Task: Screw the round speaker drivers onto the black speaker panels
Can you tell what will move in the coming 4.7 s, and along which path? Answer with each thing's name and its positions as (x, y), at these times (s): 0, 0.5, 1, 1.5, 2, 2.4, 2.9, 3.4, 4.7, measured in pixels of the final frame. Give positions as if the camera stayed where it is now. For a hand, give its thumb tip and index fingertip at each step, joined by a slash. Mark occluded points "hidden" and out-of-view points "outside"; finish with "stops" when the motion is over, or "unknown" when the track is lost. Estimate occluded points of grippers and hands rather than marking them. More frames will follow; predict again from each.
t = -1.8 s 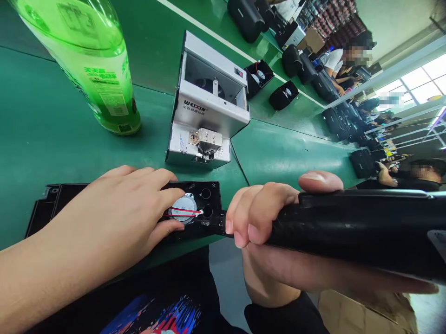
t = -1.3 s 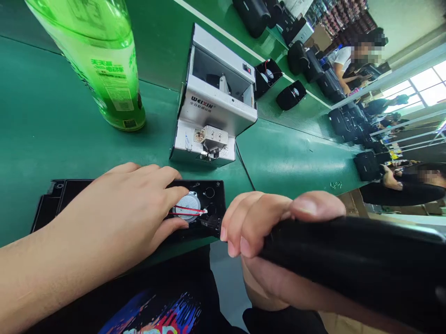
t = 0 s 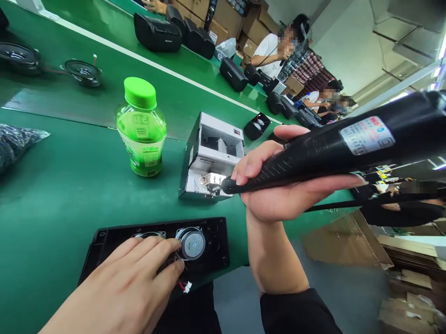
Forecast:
black electric screwdriver: (328, 151) (324, 191) (255, 212) (238, 222) (230, 213) (386, 205) (329, 161) (368, 241) outside
left hand: (161, 273)/(183, 270) (177, 298)/(189, 275) (172, 300)/(188, 275) (175, 298)/(188, 271) (145, 255)/(155, 261) (150, 256)/(158, 260) (153, 258)/(156, 256) (146, 254)/(156, 256) (147, 258)/(154, 264)

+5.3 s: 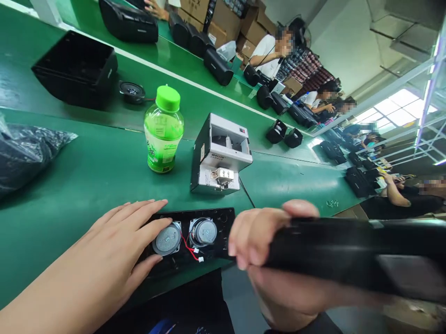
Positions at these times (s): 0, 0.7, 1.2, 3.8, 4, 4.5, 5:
black electric screwdriver: (341, 255) (318, 141) (341, 182) hidden (225, 210) (219, 197) (373, 159)
left hand: (150, 244)/(167, 225) (163, 243)/(168, 224) (154, 242)/(164, 226) (156, 250)/(170, 236) (154, 249)/(171, 233) (153, 248)/(170, 231) (151, 245)/(167, 226)
right hand: (422, 289)/(292, 209) (376, 142)/(280, 127) (427, 186)/(298, 147) unknown

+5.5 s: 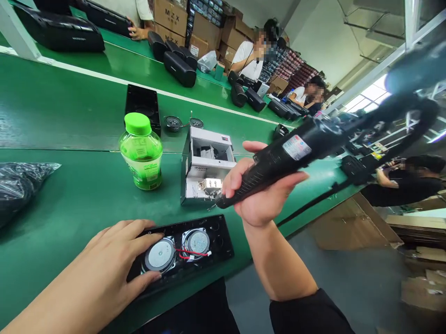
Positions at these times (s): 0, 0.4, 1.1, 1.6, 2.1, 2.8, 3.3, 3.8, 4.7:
black electric screwdriver: (275, 162) (299, 263) (237, 257) (195, 289) (201, 328) (283, 250) (277, 163) (283, 176) (131, 211)
left hand: (150, 262)/(162, 241) (155, 264)/(166, 241) (156, 267)/(167, 249) (157, 270)/(166, 251) (156, 271)/(166, 249) (154, 268)/(167, 247) (145, 270)/(155, 232) (142, 287)/(121, 230) (161, 293)/(135, 225)
right hand: (323, 166)/(251, 146) (415, 268)/(277, 231) (288, 257)/(207, 238) (211, 269)/(160, 277) (200, 292)/(154, 303) unknown

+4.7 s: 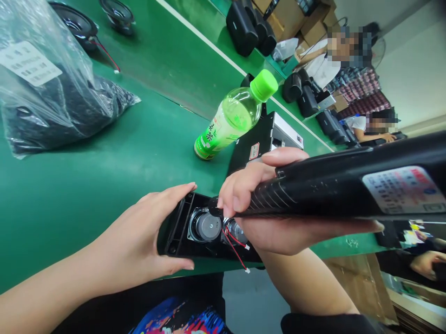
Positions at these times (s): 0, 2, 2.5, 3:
black electric screwdriver: (328, 186) outside hidden hidden
left hand: (191, 259)/(191, 187) (179, 245)/(183, 184) (191, 259)/(194, 186) (192, 260)/(195, 185)

